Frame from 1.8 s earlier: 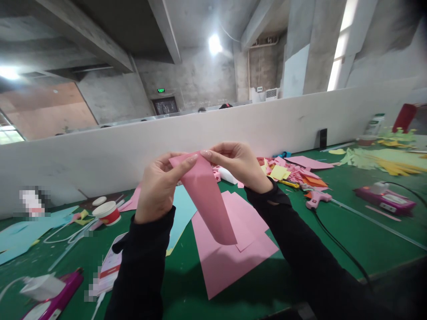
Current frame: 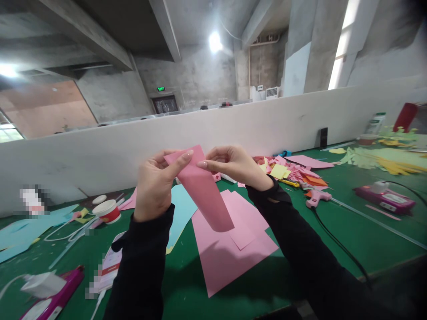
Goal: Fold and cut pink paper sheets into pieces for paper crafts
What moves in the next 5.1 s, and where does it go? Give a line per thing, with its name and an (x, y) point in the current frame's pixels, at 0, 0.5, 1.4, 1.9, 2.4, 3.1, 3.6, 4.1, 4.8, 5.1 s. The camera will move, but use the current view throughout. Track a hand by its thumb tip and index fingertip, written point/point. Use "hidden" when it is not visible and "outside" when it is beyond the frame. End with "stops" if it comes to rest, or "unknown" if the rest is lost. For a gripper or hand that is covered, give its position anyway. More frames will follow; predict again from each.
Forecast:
folded pink paper sheet: (204, 188) (207, 190) (209, 183) (209, 181) (209, 185) (209, 186) (206, 192) (200, 186) (201, 174) (203, 177)
left hand: (193, 153)/(189, 155) (200, 156)/(196, 155) (195, 156)/(191, 154) (195, 157)/(191, 154) (189, 152)/(190, 153) (195, 158)/(195, 157) (195, 159)/(192, 159) (184, 153)/(180, 153) (187, 153)/(185, 154) (189, 155)/(187, 159)
right hand: (201, 167)/(202, 167) (208, 152)/(206, 155) (211, 147)/(209, 148) (211, 148)/(209, 148) (210, 148)/(210, 149) (210, 146)/(210, 148) (209, 145)/(207, 148) (205, 164)/(204, 165) (205, 158)/(205, 161) (206, 156)/(205, 159)

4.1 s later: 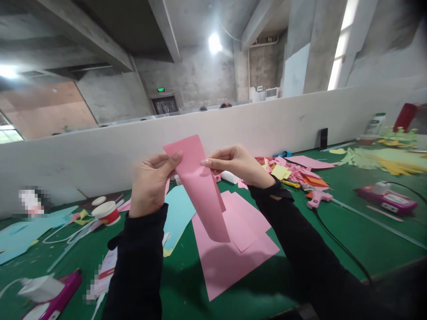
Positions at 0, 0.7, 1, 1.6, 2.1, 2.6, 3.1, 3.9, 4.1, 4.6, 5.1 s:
folded pink paper sheet: (201, 188) (201, 175) (204, 178) (202, 174) (199, 171) (200, 168) (201, 162) (200, 153) (200, 150) (198, 145) (200, 139)
left hand: (184, 154)/(181, 154) (187, 154)/(186, 155) (190, 156)/(187, 160) (195, 160)/(194, 164) (192, 157)/(191, 164) (195, 162)/(196, 167) (197, 163)/(198, 172) (196, 163)/(198, 172) (199, 166)/(197, 174) (198, 162)/(197, 167) (195, 161)/(193, 170)
right hand: (206, 165)/(204, 166) (205, 159)/(205, 162) (207, 157)/(206, 160) (206, 151)/(207, 155) (204, 159)/(210, 165) (206, 155)/(210, 162) (204, 158)/(213, 166) (205, 158)/(211, 165) (206, 156)/(210, 163) (203, 168)/(211, 172) (204, 167)/(211, 170)

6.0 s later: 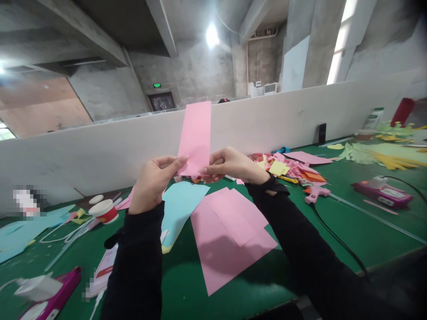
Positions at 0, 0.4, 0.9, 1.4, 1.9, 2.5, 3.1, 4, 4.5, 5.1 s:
folded pink paper sheet: (196, 140) (198, 155) (186, 169) (211, 180) (212, 188) stops
left hand: (191, 159)/(186, 164) (193, 157)/(187, 163) (177, 153)/(175, 146) (170, 145)/(181, 158) (194, 157)/(189, 160) (195, 158)/(190, 160) (197, 158)/(191, 161) (196, 159)/(190, 161) (192, 155)/(189, 160) (188, 151)/(188, 155)
right hand: (199, 176)/(206, 175) (200, 170)/(206, 176) (202, 162)/(198, 141) (204, 151)/(205, 157) (203, 150)/(199, 153) (203, 151)/(199, 153) (204, 150)/(200, 151) (205, 149)/(201, 152) (206, 147)/(204, 149) (206, 143)/(207, 150)

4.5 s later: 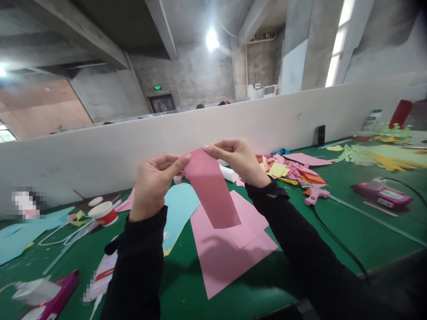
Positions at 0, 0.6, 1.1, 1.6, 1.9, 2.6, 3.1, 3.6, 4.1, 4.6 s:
folded pink paper sheet: (212, 188) (211, 189) (202, 204) (204, 198) (214, 184) (213, 163) (192, 189) (195, 203) (192, 190) (189, 181)
left hand: (192, 157)/(188, 162) (188, 153)/(188, 157) (205, 169)/(200, 176) (207, 170)/(206, 177) (211, 172)/(210, 180) (188, 164)/(187, 172) (192, 166)/(190, 170) (198, 169)/(197, 173) (190, 168)/(192, 168) (182, 165)/(185, 164)
right hand: (206, 149)/(204, 151) (206, 146)/(207, 152) (198, 162)/(200, 158) (205, 151)/(208, 158) (222, 139)/(225, 147) (236, 136)/(237, 142) (196, 171)/(194, 173) (195, 178)/(199, 184) (200, 176)/(201, 182) (200, 175)/(202, 183)

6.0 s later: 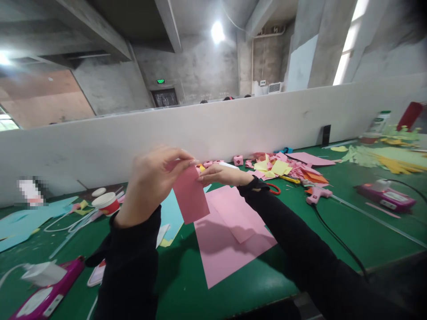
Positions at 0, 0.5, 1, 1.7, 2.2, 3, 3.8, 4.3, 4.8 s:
folded pink paper sheet: (189, 190) (184, 175) (185, 180) (210, 139) (212, 137) (218, 143) (206, 144) (205, 144) (197, 134)
left hand: (195, 162)/(195, 164) (182, 153)/(185, 156) (181, 151)/(180, 154) (214, 169)/(211, 155) (201, 156)/(195, 157) (207, 165)/(200, 166) (202, 170)/(193, 175) (198, 167)/(191, 170) (181, 152)/(192, 148)
right hand: (196, 181)/(199, 189) (204, 185)/(205, 191) (203, 173)/(213, 191) (210, 155)/(207, 144) (207, 154)/(208, 157) (206, 161)/(205, 166) (226, 145)/(224, 149) (224, 143)/(222, 147) (223, 134)/(219, 138)

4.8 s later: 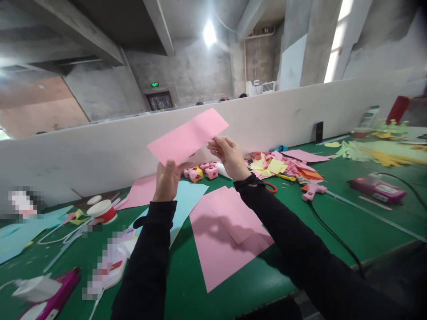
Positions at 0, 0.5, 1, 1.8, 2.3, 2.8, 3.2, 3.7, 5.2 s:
folded pink paper sheet: (189, 138) (173, 150) (170, 151) (158, 150) (175, 154) (166, 154) (176, 156) (181, 160) (192, 165)
left hand: (173, 158)/(185, 152) (192, 153)/(194, 156) (191, 152)/(192, 158) (182, 151)/(186, 159) (196, 158)/(197, 164) (191, 156)/(193, 163) (197, 162)/(197, 172) (198, 163)/(197, 173) (196, 165)/(195, 155)
right hand: (216, 137)/(212, 140) (197, 150)/(196, 155) (196, 155)/(197, 161) (218, 139)/(215, 143) (199, 157)/(203, 167) (206, 152)/(207, 154) (203, 163)/(202, 164) (208, 163)/(207, 166) (189, 193)/(187, 173)

